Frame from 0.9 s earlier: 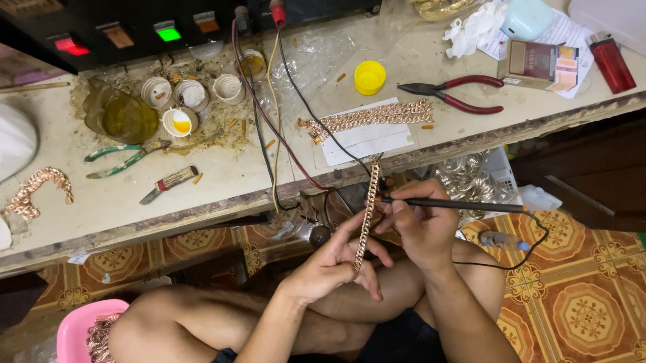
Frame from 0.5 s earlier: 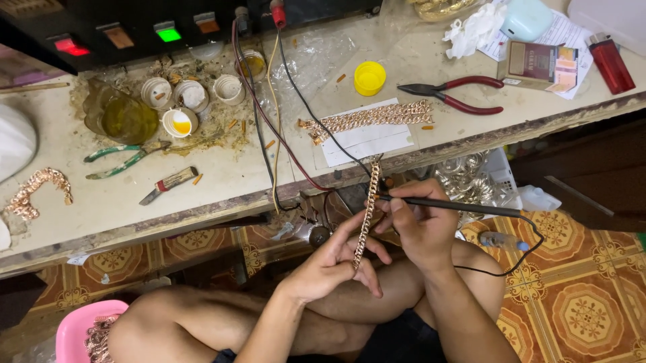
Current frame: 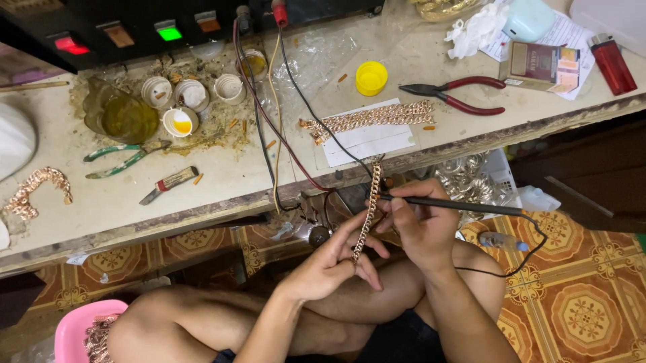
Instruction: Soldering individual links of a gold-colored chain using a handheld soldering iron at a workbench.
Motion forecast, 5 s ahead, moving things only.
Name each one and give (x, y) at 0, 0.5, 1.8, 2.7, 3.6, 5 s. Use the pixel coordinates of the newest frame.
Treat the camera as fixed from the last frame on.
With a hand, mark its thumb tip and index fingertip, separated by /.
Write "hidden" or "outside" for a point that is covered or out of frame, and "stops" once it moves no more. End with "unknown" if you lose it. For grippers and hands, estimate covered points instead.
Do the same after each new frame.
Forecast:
black pen-shaped soldering iron: (454, 205) (454, 204) (453, 207) (454, 213) (453, 211) (468, 210)
right hand: (394, 201)/(397, 197) (394, 199)/(397, 194) (392, 203)/(393, 197) (391, 206)/(394, 202) (390, 205)/(393, 197) (408, 201)/(407, 203)

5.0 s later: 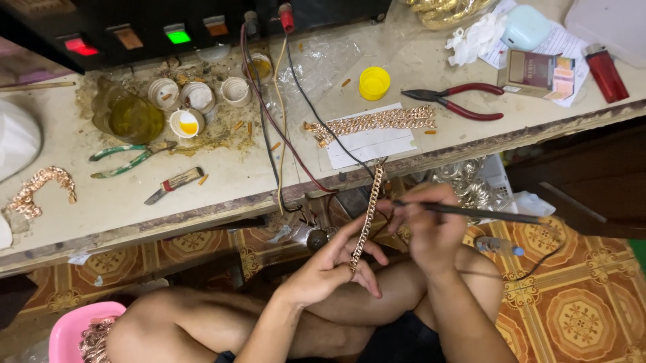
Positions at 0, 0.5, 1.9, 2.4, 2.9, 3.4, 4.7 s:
black pen-shaped soldering iron: (469, 212) (280, 96) (466, 205) (477, 62) (410, 257) (381, 296) (486, 151)
crumpled white tissue: (474, 39) (474, 39) (474, 39) (466, 45) (379, 199) (351, 250) (458, 52)
left hand: (362, 273)/(371, 216) (350, 252)/(356, 250) (350, 268)/(363, 246) (340, 264)/(349, 258) (345, 279)/(351, 269) (352, 279)/(361, 268) (345, 280)/(357, 268)
right hand: (410, 203)/(409, 205) (224, 102)/(234, 105) (438, 187)/(433, 177) (449, 59)/(484, 21) (390, 223)/(381, 213) (362, 271)/(350, 261) (494, 86)/(512, 48)

